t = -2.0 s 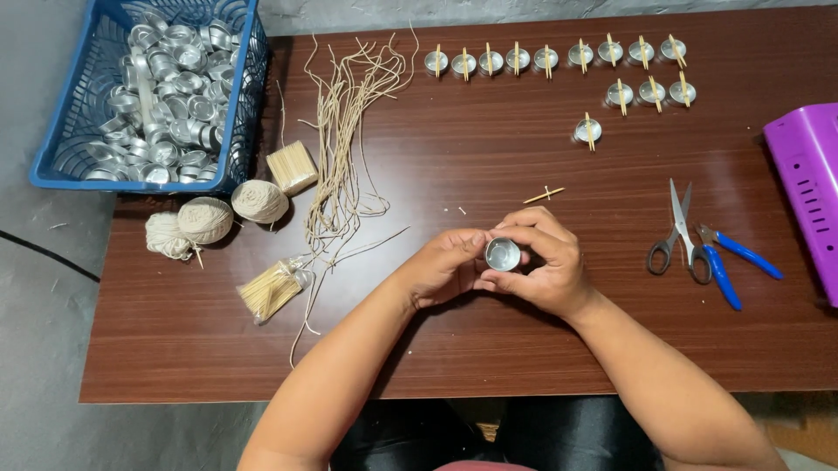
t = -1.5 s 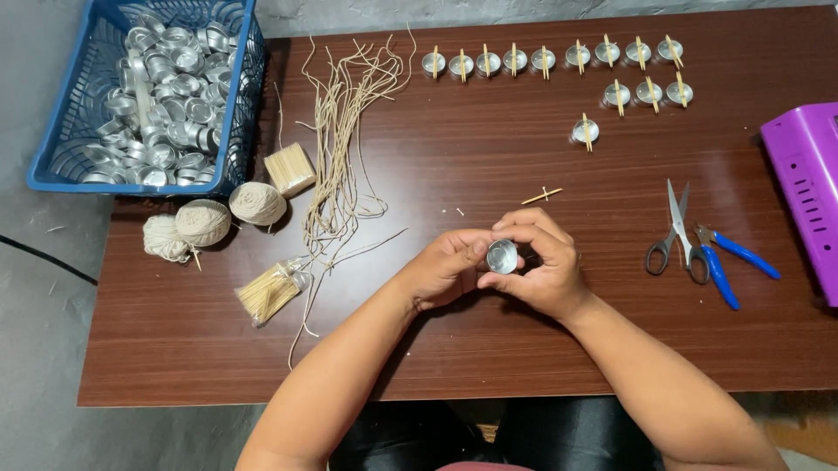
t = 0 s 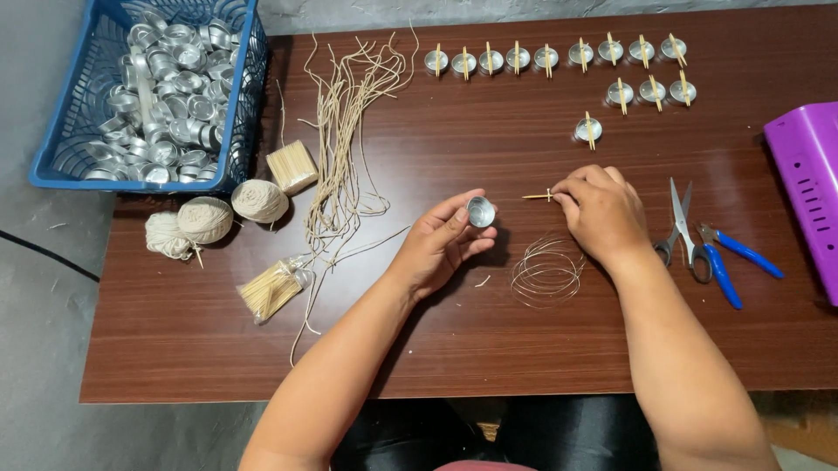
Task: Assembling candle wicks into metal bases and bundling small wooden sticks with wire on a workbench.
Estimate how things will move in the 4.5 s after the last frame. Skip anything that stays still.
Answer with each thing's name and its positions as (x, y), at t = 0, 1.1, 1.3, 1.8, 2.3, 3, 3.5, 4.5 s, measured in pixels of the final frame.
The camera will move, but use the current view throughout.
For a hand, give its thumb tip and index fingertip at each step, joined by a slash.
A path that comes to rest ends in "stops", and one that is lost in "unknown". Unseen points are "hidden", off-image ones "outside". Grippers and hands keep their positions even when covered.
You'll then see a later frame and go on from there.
small aluminum tealight cup: (481, 211) (503, 230) (501, 228) (501, 228) (509, 230) (509, 234) (508, 234) (520, 179)
paired wooden sticks with wick: (545, 196) (499, 226) (497, 227) (496, 227) (506, 232) (511, 234) (511, 235) (515, 179)
left hand: (466, 210)/(480, 193) (496, 235)/(496, 208) (491, 232)/(493, 211) (491, 231)/(493, 213) (495, 243)/(490, 204) (491, 239)/(495, 228) (488, 239)/(494, 233) (483, 240)/(480, 209)
right hand: (559, 199)/(558, 192) (513, 236)/(511, 215) (514, 231)/(512, 212) (511, 244)/(512, 212) (509, 247)/(506, 212) (508, 254)/(503, 219) (508, 253)/(504, 219) (524, 194)/(518, 168)

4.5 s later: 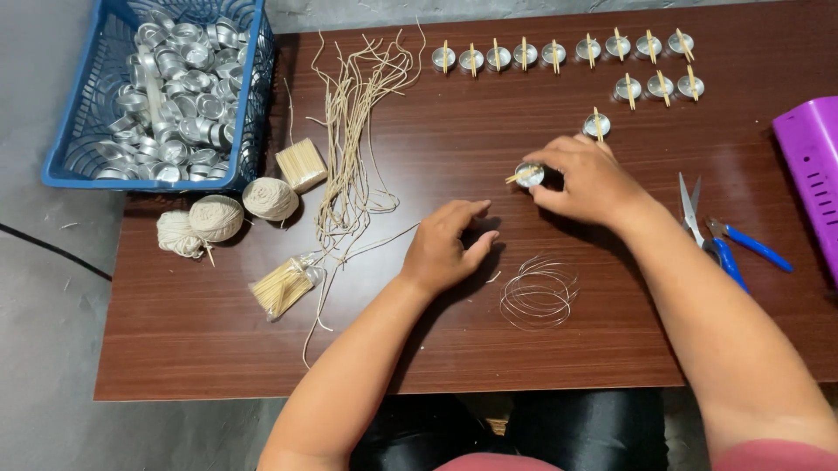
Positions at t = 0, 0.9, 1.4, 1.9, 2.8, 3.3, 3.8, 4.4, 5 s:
small aluminum tealight cup: (529, 174) (507, 125) stops
paired wooden sticks with wick: (524, 174) (504, 126) stops
left hand: (493, 234)/(490, 203) (496, 238)/(495, 209) (496, 239)/(494, 211) (495, 240)/(494, 212) (495, 241)/(495, 212) (495, 240)/(493, 211) (495, 237)/(494, 211) (485, 147)/(482, 119) (493, 142)/(487, 119)
right hand: (533, 188)/(527, 163) (498, 153)/(518, 88) (499, 151)/(511, 94) (502, 153)/(509, 99) (503, 155)/(524, 95) (490, 147)/(516, 100) (503, 153)/(521, 105) (524, 138)/(520, 111) (520, 138)/(516, 116)

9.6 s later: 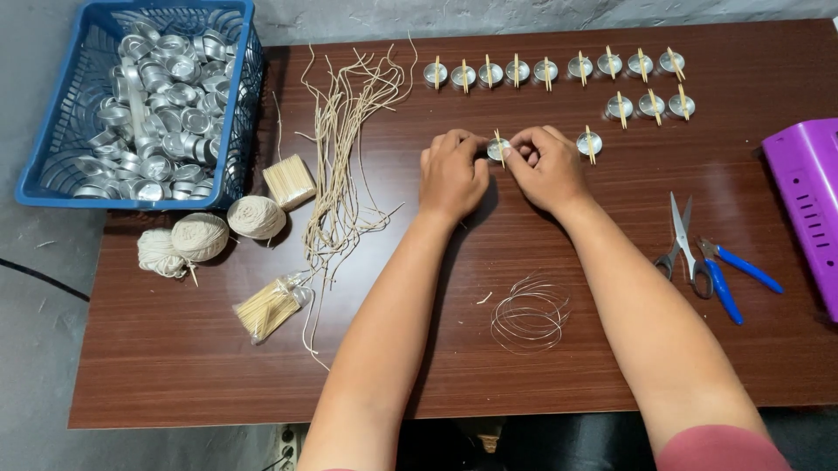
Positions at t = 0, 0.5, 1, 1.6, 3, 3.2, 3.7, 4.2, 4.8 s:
left hand: (480, 163)/(485, 146) (469, 153)/(474, 134) (478, 135)/(477, 132) (489, 143)/(490, 138) (494, 166)/(486, 137) (496, 167)/(484, 137) (496, 169)/(486, 141) (495, 168)/(493, 135) (469, 157)/(464, 126)
right hand: (511, 152)/(513, 143) (510, 156)/(515, 145) (495, 159)/(494, 152) (497, 158)/(493, 157) (515, 156)/(510, 162) (513, 157)/(509, 160) (512, 161)/(509, 161) (510, 166)/(508, 164) (508, 156)/(506, 154)

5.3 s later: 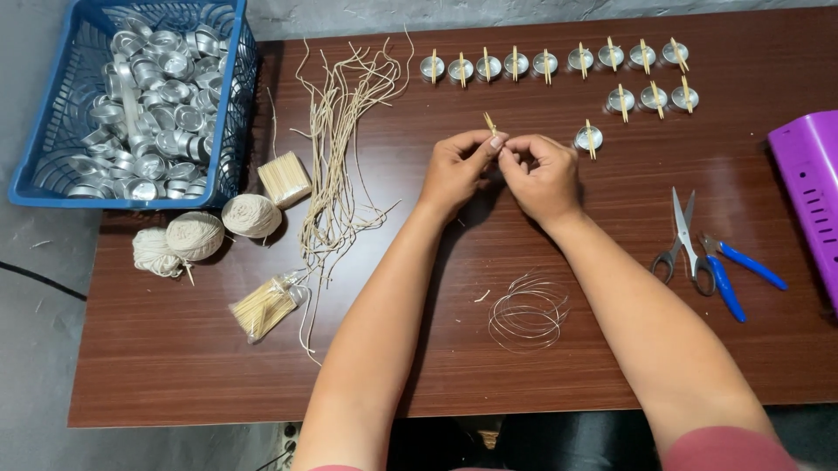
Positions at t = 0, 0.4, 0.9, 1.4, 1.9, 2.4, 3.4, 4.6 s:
paired wooden sticks with wick: (495, 131) (502, 143) (506, 154) (508, 155) (507, 161) (509, 155) (509, 157) (504, 146)
left hand: (502, 136)/(505, 136) (501, 153)/(507, 159) (501, 164)/(505, 170) (504, 166)/(508, 171) (504, 170)/(507, 174) (507, 163)/(510, 170) (503, 167)/(506, 171) (500, 157)/(503, 159)

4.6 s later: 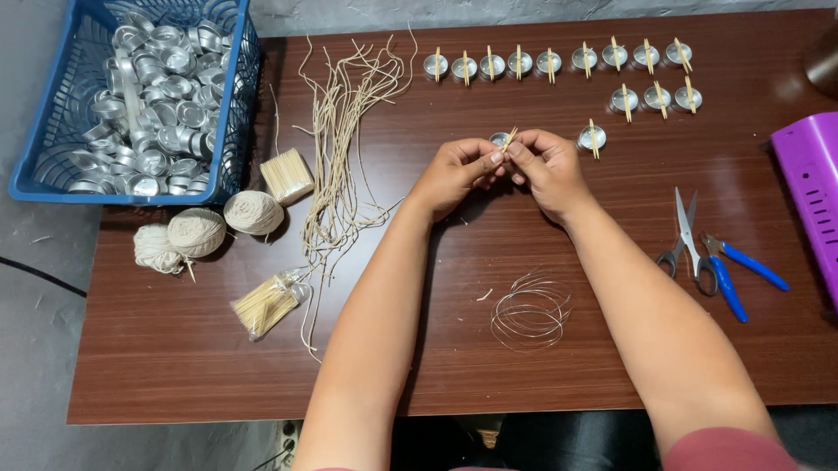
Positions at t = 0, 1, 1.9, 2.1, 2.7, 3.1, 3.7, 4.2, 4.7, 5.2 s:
paired wooden sticks with wick: (505, 144) (507, 141) (505, 155) (506, 153) (507, 150) (513, 155) (513, 162) (506, 151) stops
right hand: (509, 144)/(506, 146) (512, 142)/(511, 143) (507, 153)/(503, 148) (507, 151)/(502, 150) (508, 147)/(508, 149) (517, 151)/(514, 156) (511, 155)/(514, 165) (509, 156)/(505, 137) (501, 154)/(501, 150) (500, 152)/(498, 143)

